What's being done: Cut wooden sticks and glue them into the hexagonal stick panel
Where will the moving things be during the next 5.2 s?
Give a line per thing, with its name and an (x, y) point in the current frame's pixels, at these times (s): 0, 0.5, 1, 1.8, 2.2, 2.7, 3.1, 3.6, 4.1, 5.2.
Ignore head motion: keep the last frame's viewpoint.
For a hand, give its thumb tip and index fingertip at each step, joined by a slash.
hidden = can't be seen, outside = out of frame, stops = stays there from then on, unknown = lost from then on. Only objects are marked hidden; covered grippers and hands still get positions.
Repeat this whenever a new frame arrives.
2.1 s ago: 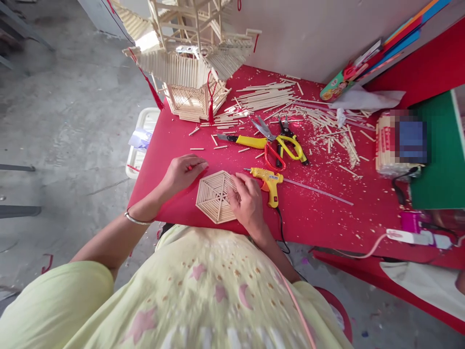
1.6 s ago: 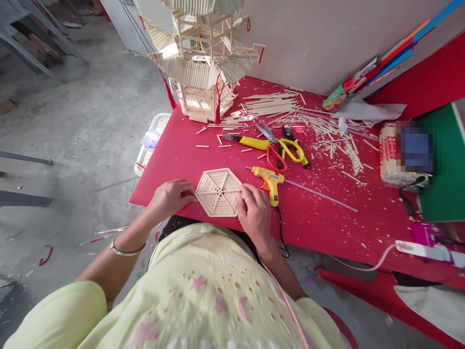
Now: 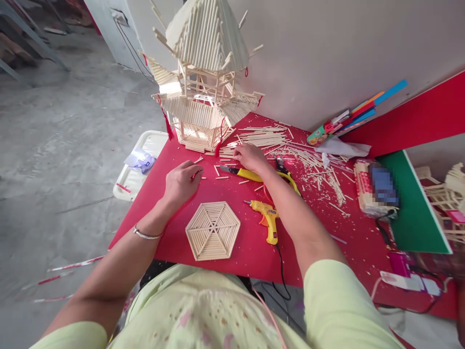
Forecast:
red and yellow scissors: (283, 175) (283, 175) (270, 178) (254, 183) (242, 180) (245, 184) (249, 190) (277, 172) (281, 181) (281, 181)
thin wooden stick: hidden (222, 176) (217, 175) (228, 161) (219, 163) (224, 166) (229, 173) (225, 172) (218, 202) (212, 204)
left hand: (200, 171)/(204, 172) (215, 182)/(219, 172) (213, 178)/(216, 179) (234, 164)/(231, 174) (231, 166)/(227, 172) (234, 169)/(230, 178) (240, 174)/(234, 183) (234, 175)/(232, 173) (217, 204)/(217, 202) (194, 206)/(198, 207)
right hand: (234, 157)/(234, 157) (231, 172)/(230, 176) (277, 188)/(277, 174) (244, 193)/(250, 172) (233, 190)/(237, 172) (235, 194)/(239, 179) (239, 195)/(242, 184) (272, 176)/(279, 170) (223, 202)/(219, 197) (232, 208)/(225, 199)

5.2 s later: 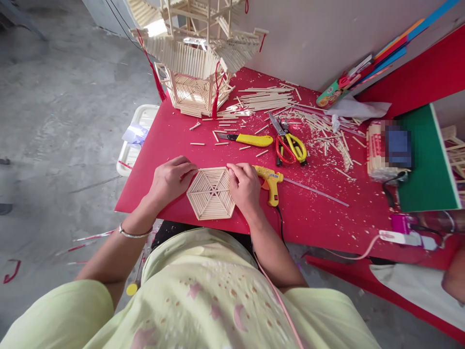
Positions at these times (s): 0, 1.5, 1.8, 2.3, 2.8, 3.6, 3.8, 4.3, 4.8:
thin wooden stick: (212, 169) (212, 169) (212, 168) (212, 168) (212, 168) (211, 167) (212, 167) (207, 161) (254, 122)
left hand: (194, 170)/(198, 172) (194, 170)/(198, 172) (194, 170)/(197, 172) (195, 170)/(198, 171) (195, 169)/(199, 171) (197, 169)/(199, 170) (198, 168)/(200, 170) (194, 164)/(196, 167) (245, 137)/(234, 141)
right hand: (233, 171)/(226, 164) (232, 173)/(225, 165) (231, 174)/(225, 165) (231, 173)/(225, 164) (232, 173)/(225, 164) (231, 174)/(224, 165) (231, 174)/(224, 164) (245, 173)/(239, 160) (287, 149)/(293, 131)

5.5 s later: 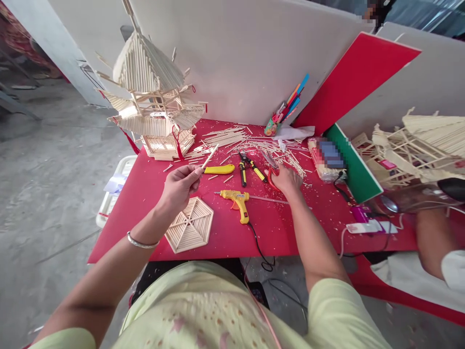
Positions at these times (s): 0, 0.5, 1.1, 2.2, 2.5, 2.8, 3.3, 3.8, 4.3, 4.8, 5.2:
black and yellow pliers: (247, 165) (246, 164) (257, 177) (231, 180) (231, 178) (231, 179) (239, 177) (239, 172) (254, 165) (251, 166) (251, 166)
thin wooden stick: (209, 158) (227, 158) (227, 154) (230, 158) (232, 160) (229, 160) (229, 155) (218, 150) (211, 174) (194, 193) (188, 195)
left hand: (206, 169)/(201, 172) (223, 170)/(216, 174) (225, 165)/(219, 169) (221, 172)/(217, 172) (223, 173)/(220, 181) (224, 171)/(217, 180) (223, 166)/(219, 169) (229, 157)/(226, 137) (215, 178)/(211, 174) (194, 197)/(194, 195) (189, 197)/(188, 197)
right hand: (268, 170)/(278, 168) (241, 178)/(251, 165) (257, 187)/(238, 181) (237, 204)/(233, 175) (240, 205)/(233, 173) (240, 203)/(235, 170) (246, 204)/(234, 188) (258, 194)/(232, 188) (251, 174)/(262, 160) (198, 192)/(194, 193) (209, 204)/(207, 200)

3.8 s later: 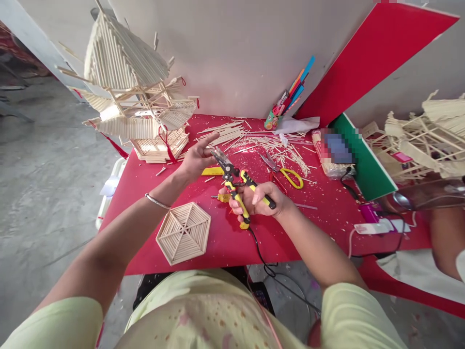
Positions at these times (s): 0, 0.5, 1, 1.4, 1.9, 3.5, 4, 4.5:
red and yellow scissors: (280, 173) (280, 173) (280, 173) (280, 173) (280, 173) (277, 172) (285, 174) (297, 177)
black and yellow pliers: (234, 177) (252, 163) (249, 165) stops
thin wooden stick: (210, 152) (204, 178) (187, 199) (182, 202) (185, 200) (187, 198) (185, 184) (184, 198)
left hand: (222, 159)/(219, 136) (208, 183)/(205, 178) (187, 205)/(188, 202) (182, 204)/(181, 205) (185, 202)/(185, 202) (187, 199)/(186, 201) (189, 189)/(190, 182) (185, 198)/(183, 200)
right hand: (256, 202)/(227, 195) (249, 174)/(260, 158) (192, 198)/(188, 199) (203, 213)/(201, 208) (241, 221)/(241, 205) (281, 180)/(285, 169) unknown

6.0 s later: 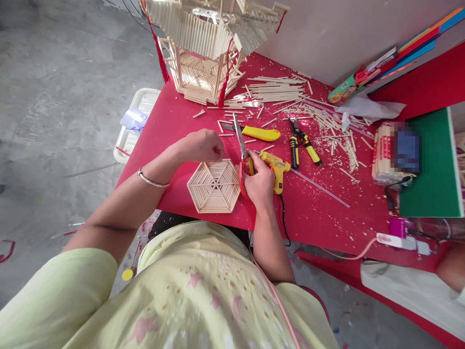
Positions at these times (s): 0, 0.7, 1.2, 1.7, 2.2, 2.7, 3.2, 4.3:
red and yellow scissors: (245, 157) (244, 156) (248, 156) (246, 155) (251, 158) (253, 165) stops
thin wooden stick: (222, 160) (222, 159) (231, 130) (234, 133) (237, 131) (222, 157) stops
left hand: (217, 159)/(218, 160) (219, 157)/(219, 158) (237, 138)/(238, 132) (240, 142)/(241, 133) (238, 141)/(239, 135) (218, 157)/(218, 160) stops
right hand: (237, 165)/(245, 150) (236, 165)/(244, 151) (233, 168)/(246, 150) (239, 160)/(244, 149) (245, 159)/(245, 154) (243, 171)/(245, 161) stops

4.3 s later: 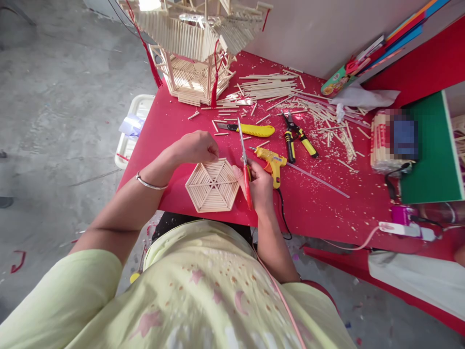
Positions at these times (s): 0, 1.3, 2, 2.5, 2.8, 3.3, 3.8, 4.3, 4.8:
red and yellow scissors: (246, 163) (243, 161) (281, 146) (255, 154) (246, 155) (243, 154) (240, 154) (240, 158) (240, 154)
thin wooden stick: (217, 159) (226, 125) (245, 152) (235, 137) (230, 134) (230, 133) (229, 132) (232, 134) (234, 133)
left hand: (214, 159)/(214, 161) (222, 114)/(216, 118) (246, 156)/(243, 153) (241, 142)/(239, 138) (239, 137)/(237, 129) (238, 136)/(235, 128) (237, 135)/(234, 126) (238, 139)/(233, 131) (239, 140)/(236, 131)
right hand: (236, 168)/(238, 160) (230, 171)/(238, 159) (259, 148)/(269, 137) (238, 164)/(253, 149) (230, 163)/(247, 151) (228, 161)/(241, 152) (232, 159)/(238, 154) (240, 164)/(237, 158) (236, 160)/(236, 151)

